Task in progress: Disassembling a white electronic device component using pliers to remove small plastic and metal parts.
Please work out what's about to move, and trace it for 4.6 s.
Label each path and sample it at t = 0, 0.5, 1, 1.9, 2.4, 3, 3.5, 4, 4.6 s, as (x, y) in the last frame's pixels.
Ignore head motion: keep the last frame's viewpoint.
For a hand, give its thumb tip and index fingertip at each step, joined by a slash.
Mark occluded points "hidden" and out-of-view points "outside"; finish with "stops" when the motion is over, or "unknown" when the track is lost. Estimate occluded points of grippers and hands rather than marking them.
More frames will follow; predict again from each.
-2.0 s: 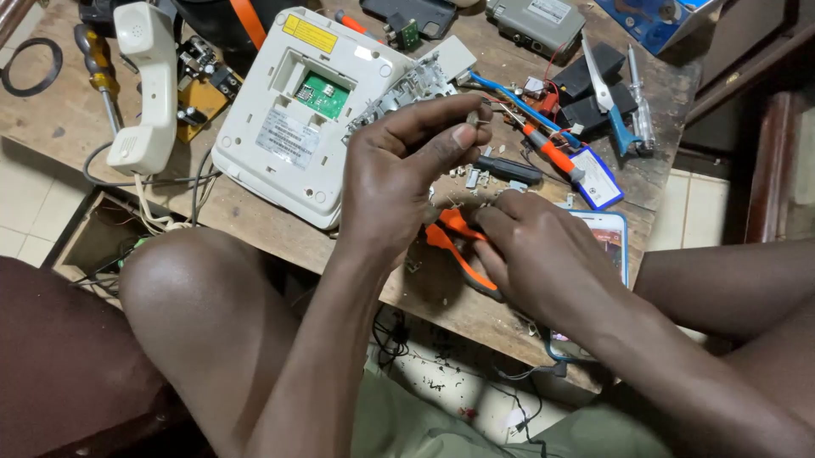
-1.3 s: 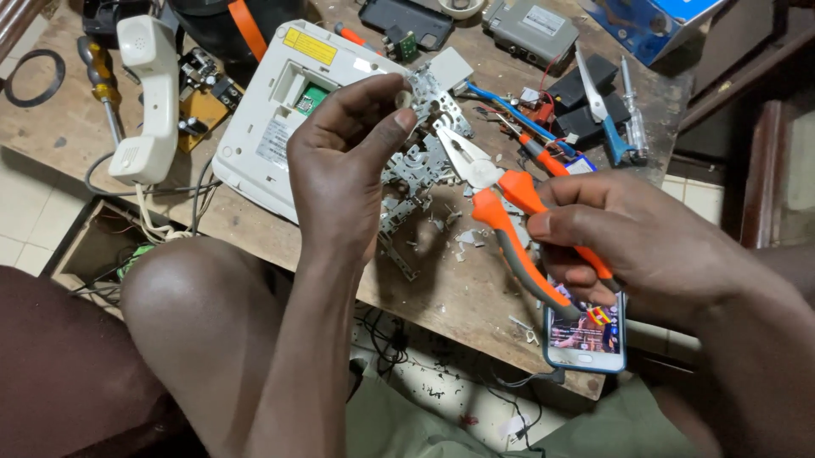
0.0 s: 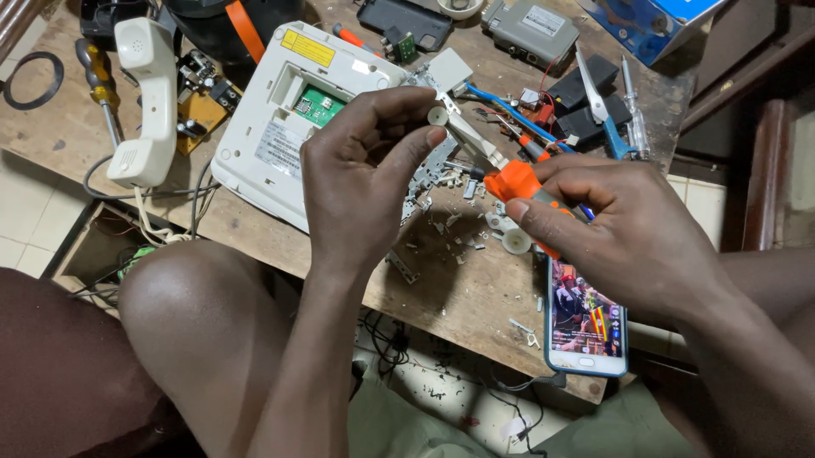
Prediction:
orange-handled pliers: (513, 181) (513, 180) (510, 182) (510, 197) (504, 203) (509, 197) stops
small white plastic wheel on a pin: (438, 116) (442, 122) (442, 120) (447, 133) (442, 140) (447, 125) (451, 128) (451, 130) (450, 136)
left hand: (442, 129)/(431, 94) (446, 136)/(443, 94) (445, 132)/(444, 102) (449, 144)/(448, 105) (448, 149)/(445, 107) (452, 142)/(437, 101) (456, 143)/(447, 102) (456, 142)/(449, 111) (456, 145)/(449, 120)
right hand: (513, 203)/(526, 229) (511, 207)/(515, 213) (511, 207)/(512, 220) (509, 218)/(499, 257) (489, 228)/(518, 275) (502, 223)/(470, 231) (503, 227)/(475, 223) (504, 228)/(473, 231) (505, 230)/(478, 245)

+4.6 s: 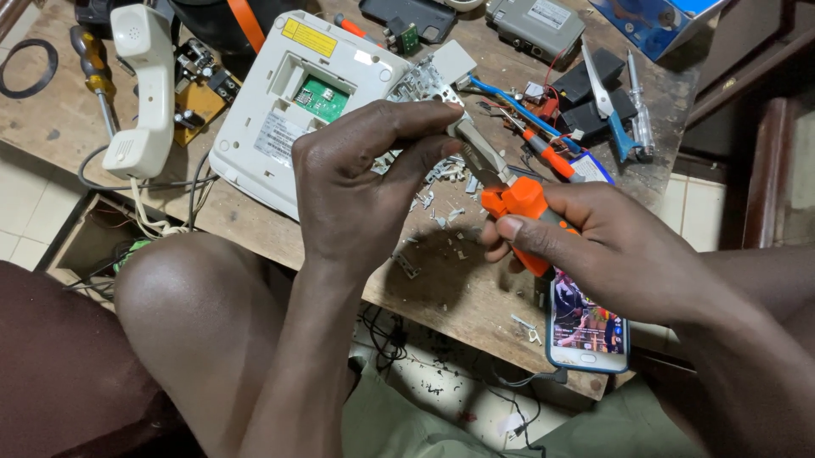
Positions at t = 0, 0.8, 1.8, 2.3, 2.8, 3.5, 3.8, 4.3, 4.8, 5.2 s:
left hand: (462, 137)/(455, 111) (461, 136)/(445, 86) (465, 142)/(461, 110) (460, 158)/(451, 139) (458, 159)/(447, 130) (465, 144)/(460, 116) (464, 146)/(462, 115) (463, 142)/(460, 114) (464, 146)/(459, 113) (458, 140)/(458, 115)
right hand: (509, 225)/(481, 241) (491, 222)/(477, 243) (498, 230)/(470, 239) (488, 233)/(505, 288) (482, 235)/(516, 290) (501, 232)/(470, 240) (503, 232)/(473, 249) (501, 232)/(473, 250) (505, 231)/(476, 250) (507, 229)/(479, 251)

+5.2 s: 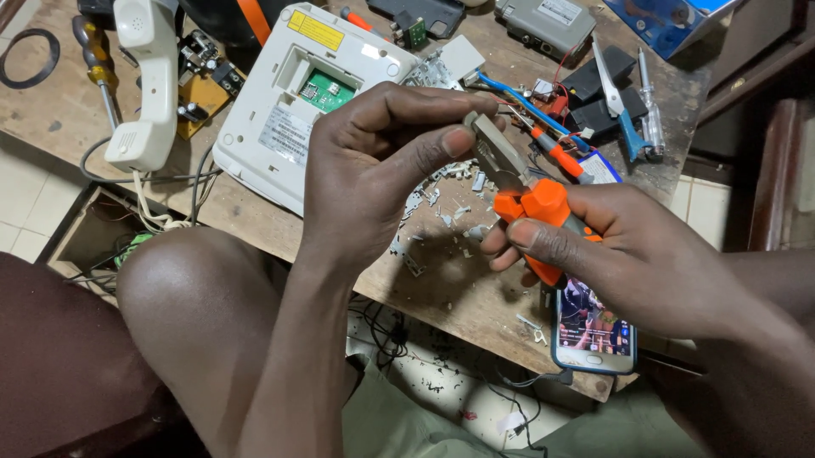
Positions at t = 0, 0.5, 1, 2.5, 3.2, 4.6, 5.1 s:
orange-handled pliers: (531, 200) (531, 203) (522, 205) (529, 188) (540, 183) stops
small white plastic wheel on a pin: (471, 121) (471, 123) (467, 127) (460, 101) (465, 105) stops
left hand: (473, 136)/(472, 110) (474, 143)/(465, 121) (467, 144)/(463, 126) (463, 122)/(452, 100) (456, 109)/(477, 82) (476, 129)/(459, 97) (469, 126)/(460, 102)
right hand: (517, 228)/(487, 250) (512, 225)/(494, 269) (487, 228)/(525, 280) (521, 228)/(489, 229) (529, 218)/(504, 229) (533, 217)/(518, 258) (535, 217)/(515, 255)

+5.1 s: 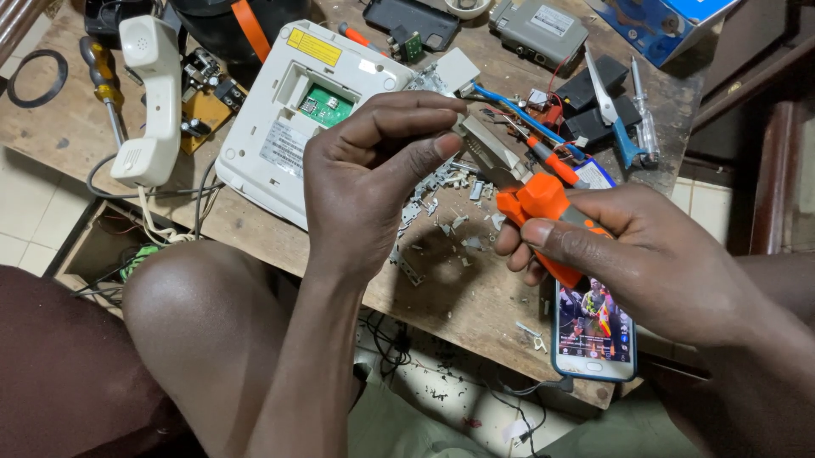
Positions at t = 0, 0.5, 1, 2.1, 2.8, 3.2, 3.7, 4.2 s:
small white plastic wheel on a pin: (458, 122) (460, 127) hidden (463, 127) (462, 123) (461, 124) (463, 126) (465, 138)
left hand: (461, 142)/(451, 119) (463, 149)/(453, 125) (459, 157)/(459, 141) (460, 138)/(469, 114) (462, 141)/(457, 106) (463, 144)/(451, 108) (467, 146)/(455, 115) (467, 156)/(461, 136)
right hand: (529, 228)/(510, 265) (527, 234)/(506, 261) (524, 233)/(574, 273) (527, 232)/(529, 263) (528, 235)/(507, 258) (528, 237)/(508, 256) (529, 232)/(505, 252) (529, 231)/(509, 265)

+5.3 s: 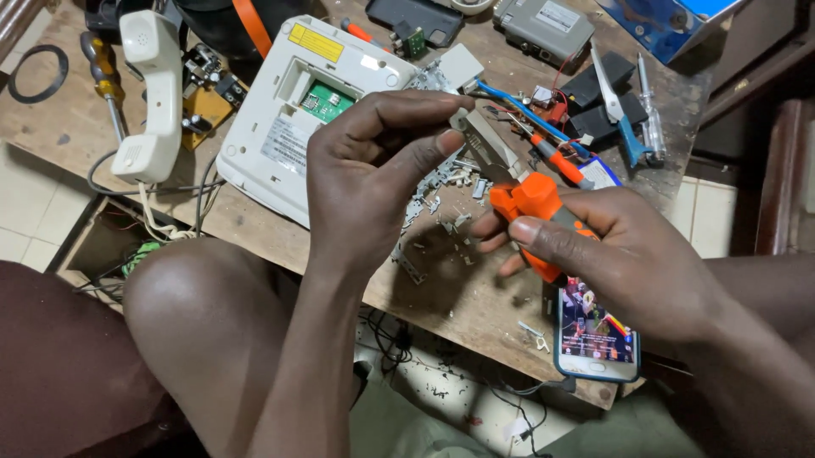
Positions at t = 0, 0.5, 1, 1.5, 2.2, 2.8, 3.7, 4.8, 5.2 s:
small white plastic wheel on a pin: (458, 118) (460, 121) (459, 135) (462, 120) (440, 103) (456, 115) (461, 118) hidden hidden
left hand: (462, 138)/(453, 108) (467, 144)/(455, 115) (457, 150)/(455, 133) (458, 142)/(459, 108) (430, 110)/(436, 96) (449, 129)/(446, 102) (452, 128)/(465, 105) (469, 126)/(465, 123) (463, 124)/(458, 130)
right hand: (515, 226)/(481, 231) (524, 230)/(492, 250) (522, 229)/(511, 267) (538, 212)/(506, 275) (558, 197)/(484, 237) (532, 216)/(496, 241) (516, 222)/(512, 260) (509, 210)/(556, 255) (510, 213)/(548, 253)

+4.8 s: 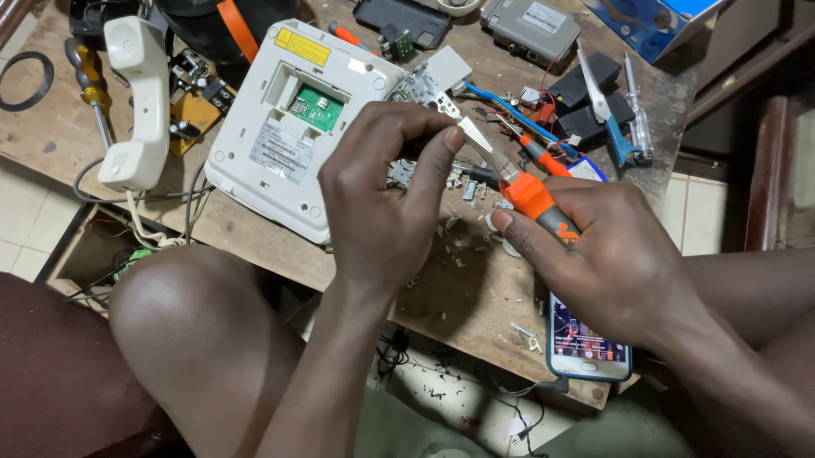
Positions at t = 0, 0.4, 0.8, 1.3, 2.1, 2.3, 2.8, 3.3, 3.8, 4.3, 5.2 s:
orange-handled pliers: (526, 192) (522, 194) (523, 190) (515, 198) (525, 196) (526, 197) (527, 203) (529, 204) (538, 212) (540, 237) (537, 205)
small white plastic wheel on a pin: hidden hidden hidden hidden (454, 120) (456, 122) (457, 128) (453, 124) (454, 131) (446, 173) hidden
left hand: (455, 131)/(451, 127) (448, 129)/(444, 135) (456, 123)/(449, 124) (419, 113)/(426, 89) (445, 133)/(463, 95) (451, 134)/(466, 96) (447, 133)/(469, 115) (442, 129)/(471, 107) (444, 139)/(467, 105) (441, 179)/(456, 157) (457, 131)/(469, 124)
right hand: (499, 213)/(547, 257) (499, 215)/(539, 255) (503, 208)/(563, 252) (516, 224)/(472, 237) (521, 212)/(489, 248) (523, 213)/(496, 256) (520, 220)/(522, 271) (541, 215)/(523, 274) (557, 211)/(537, 299) (564, 243)/(566, 319) (530, 218)/(535, 282)

